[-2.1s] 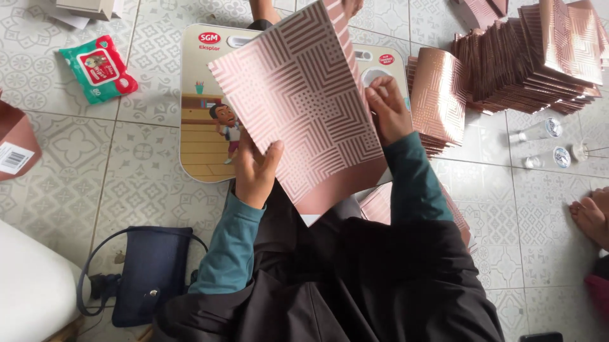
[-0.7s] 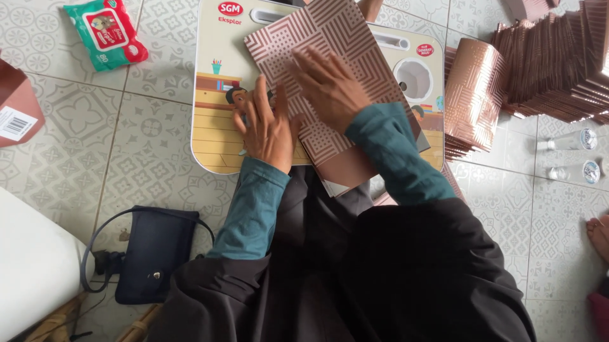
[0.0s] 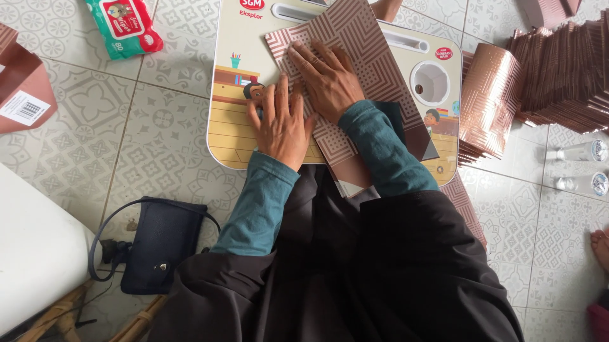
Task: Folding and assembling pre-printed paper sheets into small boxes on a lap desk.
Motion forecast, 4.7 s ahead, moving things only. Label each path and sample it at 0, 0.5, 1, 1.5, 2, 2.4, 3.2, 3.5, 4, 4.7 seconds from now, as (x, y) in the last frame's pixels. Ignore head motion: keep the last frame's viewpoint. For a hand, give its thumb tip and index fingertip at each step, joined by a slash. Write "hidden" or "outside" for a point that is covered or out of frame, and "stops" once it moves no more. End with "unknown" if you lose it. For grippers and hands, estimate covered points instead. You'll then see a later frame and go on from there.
rose-gold patterned paper bag: (348, 95) (349, 100) (345, 99) (351, 104) (352, 106) (347, 110) (356, 107) (351, 106) (342, 102) (343, 98)
left hand: (311, 115)/(295, 89) (311, 125)/(298, 84) (322, 135)/(298, 86) (322, 136)/(298, 86) (320, 139)/(299, 83) (295, 113)/(303, 92) (316, 92)/(311, 59) (340, 89)/(345, 57) (360, 88)/(346, 54) (351, 92)/(346, 54)
right hand: (300, 80)/(293, 50) (306, 81)/(295, 49) (308, 78)/(300, 44) (308, 68)/(295, 47) (321, 94)/(315, 70) (327, 123)/(323, 95) (354, 196)/(360, 163) (360, 184)/(362, 169) (376, 155)/(378, 149) (360, 90)/(361, 65)

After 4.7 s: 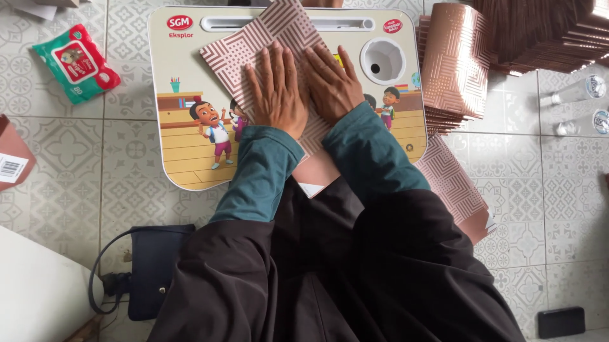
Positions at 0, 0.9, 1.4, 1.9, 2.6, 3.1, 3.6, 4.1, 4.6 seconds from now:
rose-gold patterned paper bag: (293, 95) (291, 97) (297, 97) (300, 95) (308, 139) (374, 320) (364, 301) (377, 294) (367, 293)
left hand: (301, 87)/(285, 50) (300, 85)/(282, 50) (305, 82)/(306, 47) (303, 78)/(308, 42) (321, 126)/(309, 99) outside outside outside (335, 294)/(365, 315)
right hand: (308, 84)/(302, 59) (281, 33)/(273, 3) (320, 92)/(316, 70) (364, 150)/(360, 130) (371, 194)/(374, 177) outside/(428, 277) outside (409, 340)/(359, 332) (414, 309)/(375, 277)

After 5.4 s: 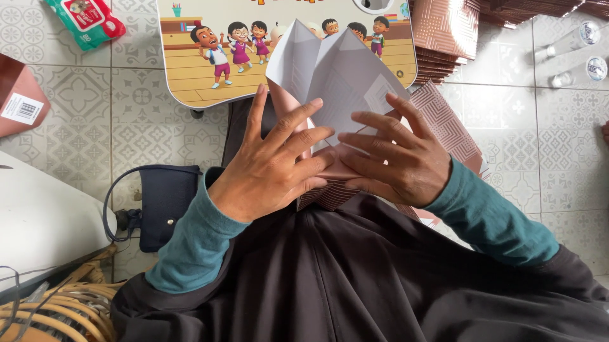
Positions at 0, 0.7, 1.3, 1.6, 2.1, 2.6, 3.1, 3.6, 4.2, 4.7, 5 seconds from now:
rose-gold patterned paper bag: (333, 123) (338, 115) (357, 118) (329, 135) (328, 128) (324, 133) (332, 143) (320, 188) (325, 198) (327, 198) (322, 202)
left hand: (327, 176)/(323, 156) (322, 159)/(325, 168) (335, 145)/(337, 157) (326, 175)/(323, 151) (332, 163)/(324, 161) (333, 167)/(334, 158) (325, 188)/(328, 174) (303, 165)/(316, 147) (309, 165)/(321, 162) (309, 156)/(318, 161) (310, 162)/(318, 161)
right hand: (346, 182)/(344, 155) (340, 166)/(342, 169) (345, 175)/(347, 160) (358, 160)/(355, 143) (350, 167)/(351, 151) (348, 172)/(352, 168) (361, 180)/(367, 175) (370, 192)/(379, 156) (354, 152)/(353, 142) (338, 149)/(330, 150) (344, 149)/(343, 152)

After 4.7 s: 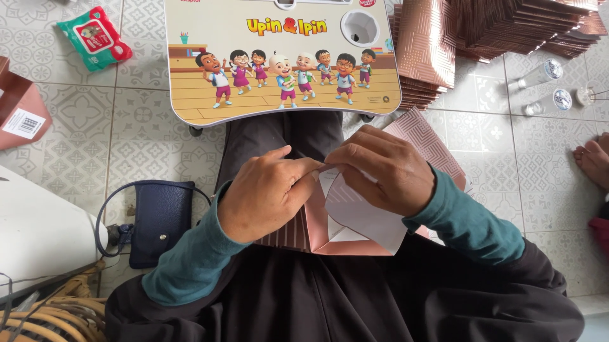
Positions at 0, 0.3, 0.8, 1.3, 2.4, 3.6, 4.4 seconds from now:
rose-gold patterned paper bag: (328, 209) (323, 212) (343, 181) (340, 187) (336, 149) (327, 145) (330, 143)
left hand: (312, 169)/(319, 174) (312, 175)/(320, 174) (306, 215)/(306, 91) (380, 252)/(361, 267) (305, 162)/(330, 164) (303, 165)/(312, 155) (307, 166)/(315, 162)
right hand: (339, 163)/(331, 164) (344, 163)/(344, 165) (394, 127)/(390, 122) (400, 147)/(395, 133) (372, 179)/(337, 161) (336, 179)/(332, 157) (343, 174)/(335, 162)

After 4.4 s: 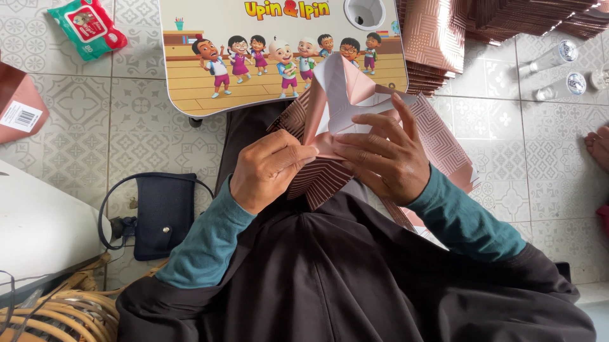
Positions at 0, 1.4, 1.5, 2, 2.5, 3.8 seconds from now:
rose-gold patterned paper bag: (331, 133) (335, 132) (329, 138) (324, 132) (321, 131) (319, 152)
left hand: (308, 157)/(315, 153) (323, 143)/(318, 156) (325, 147)/(322, 158) (336, 161)/(332, 159) (327, 161)/(330, 160) (300, 143)/(306, 114)
right hand: (345, 164)/(336, 152) (366, 181)/(369, 138) (361, 166)/(366, 132) (348, 167)/(350, 155) (342, 164)/(346, 160) (344, 206)/(340, 197)

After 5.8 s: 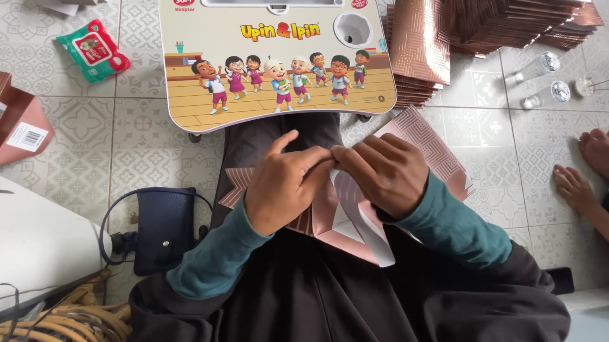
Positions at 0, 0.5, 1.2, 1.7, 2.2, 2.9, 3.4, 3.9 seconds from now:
rose-gold patterned paper bag: (314, 204) (288, 96) (292, 64) (289, 68) (291, 73) (285, 71) stops
left hand: (328, 163)/(333, 158) (283, 196)/(212, 132) (258, 115)/(261, 84) (258, 114)/(267, 102) (255, 106)/(267, 103) (257, 100)/(264, 103) (259, 99)/(255, 108) (260, 92)/(249, 90)
right hand: (340, 157)/(338, 158) (385, 111)/(378, 97) (342, 98)/(356, 72) (331, 102)/(327, 88) (335, 97)/(329, 92) (331, 89)/(329, 93) (328, 88)/(332, 94) (324, 84)/(328, 65)

